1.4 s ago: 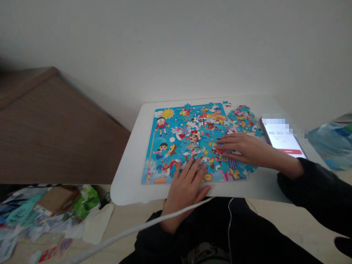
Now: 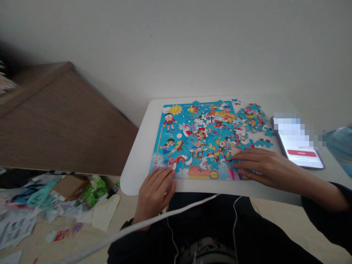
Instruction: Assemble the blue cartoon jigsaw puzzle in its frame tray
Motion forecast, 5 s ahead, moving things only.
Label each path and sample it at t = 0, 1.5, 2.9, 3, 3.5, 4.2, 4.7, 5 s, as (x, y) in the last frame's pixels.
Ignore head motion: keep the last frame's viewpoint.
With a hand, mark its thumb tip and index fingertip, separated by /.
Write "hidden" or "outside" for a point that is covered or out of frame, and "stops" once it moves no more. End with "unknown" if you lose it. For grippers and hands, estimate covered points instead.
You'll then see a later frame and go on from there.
left hand: (171, 181)/(176, 172) (212, 180)/(211, 160) (199, 178)/(206, 162) stops
right hand: (242, 171)/(230, 168) (261, 154)/(249, 141) (243, 135)/(235, 125) (245, 137)/(237, 127) (250, 113)/(239, 111) (260, 105)/(253, 102) (251, 109)/(240, 106) (269, 98)/(259, 95)

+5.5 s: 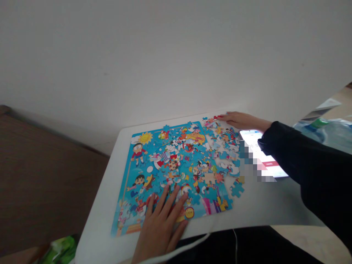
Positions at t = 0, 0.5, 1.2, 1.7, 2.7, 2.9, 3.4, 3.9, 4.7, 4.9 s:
light blue jigsaw piece: (224, 116) (228, 115) (232, 113) stops
right hand: (226, 121)/(215, 119) (225, 121)/(214, 118) (223, 126)/(212, 126) (225, 124)/(213, 123) (217, 124)/(204, 124) (218, 125)/(204, 124) (222, 126)/(210, 127) (222, 138)/(219, 135) (223, 134)/(218, 135) (219, 131)/(212, 131)

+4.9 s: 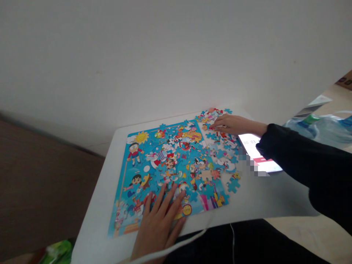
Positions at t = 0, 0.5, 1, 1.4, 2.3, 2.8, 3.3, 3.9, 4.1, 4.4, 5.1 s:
blue jigsaw piece: hidden hidden hidden hidden (240, 139) (240, 130) (230, 138) (166, 153) (145, 156) (133, 163) (128, 166)
left hand: (180, 215)/(184, 193) (180, 214)/(184, 192) (179, 213)/(184, 192) (181, 214)/(185, 193) (181, 214)/(185, 193) (181, 213)/(185, 192) (182, 214)/(183, 191) (186, 221)/(183, 194) stops
right hand: (215, 129)/(209, 129) (227, 123)/(218, 124) (225, 125)/(219, 119) (240, 148)/(242, 119) (238, 142)/(236, 139) (241, 134)/(245, 134) (232, 141)/(226, 134) (168, 151)/(173, 149) (148, 154)/(149, 150) (139, 158)/(137, 156) (136, 157)/(129, 161)

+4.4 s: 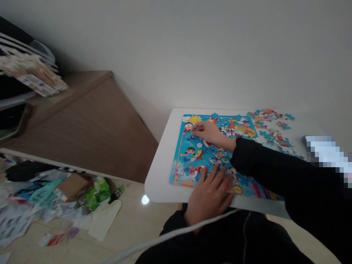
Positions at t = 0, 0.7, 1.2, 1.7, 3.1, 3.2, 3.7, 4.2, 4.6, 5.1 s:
blue jigsaw piece: (190, 135) (185, 137) (184, 139) (186, 140) hidden hidden hidden hidden hidden hidden
left hand: (235, 196)/(233, 176) (235, 196)/(233, 175) (235, 197)/(233, 176) (238, 199)/(237, 178) (227, 191)/(228, 172) (241, 198)/(240, 178) (249, 199)/(243, 177) (249, 198)/(244, 177) (249, 199)/(244, 177) (246, 200)/(247, 181)
right hand: (193, 133)/(191, 132) (190, 132)/(183, 133) (188, 137)/(184, 135) (258, 151)/(253, 151) (321, 187)/(312, 183) (325, 183)/(315, 178) (293, 152)/(282, 146) (309, 174)/(294, 166) (293, 174)/(283, 168) (286, 161)/(276, 159)

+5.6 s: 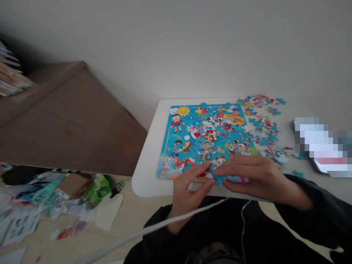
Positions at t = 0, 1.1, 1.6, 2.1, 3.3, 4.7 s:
blue and white jigsaw piece: (217, 175) (294, 142) hidden hidden hidden hidden
left hand: (214, 180)/(212, 165) (220, 180)/(225, 171) (213, 182)/(221, 169) (221, 186)/(224, 171) (213, 182)/(222, 169) (216, 182)/(224, 168)
right hand: (225, 181)/(214, 179) (297, 140)/(292, 139) (271, 140)/(260, 135) (265, 142)/(251, 133) (280, 155)/(266, 144) (276, 165)/(259, 154)

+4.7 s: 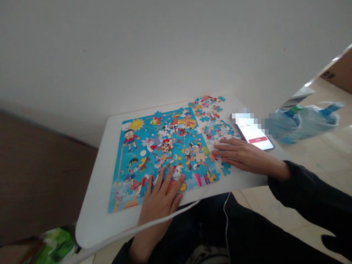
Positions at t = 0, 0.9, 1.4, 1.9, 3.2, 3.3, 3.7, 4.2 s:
left hand: (179, 192)/(185, 176) (182, 194)/(186, 176) (183, 195)/(185, 178) (182, 196)/(185, 177) (180, 195)/(182, 179) (179, 195)/(182, 180) (175, 196)/(179, 184) (171, 202)/(176, 189)
right hand: (224, 158)/(211, 152) (207, 140)/(198, 136) (189, 142)/(177, 136) (194, 133)/(182, 131) (217, 167)/(202, 164) (221, 173)/(206, 171) (224, 181)/(210, 180) (221, 180)/(203, 175)

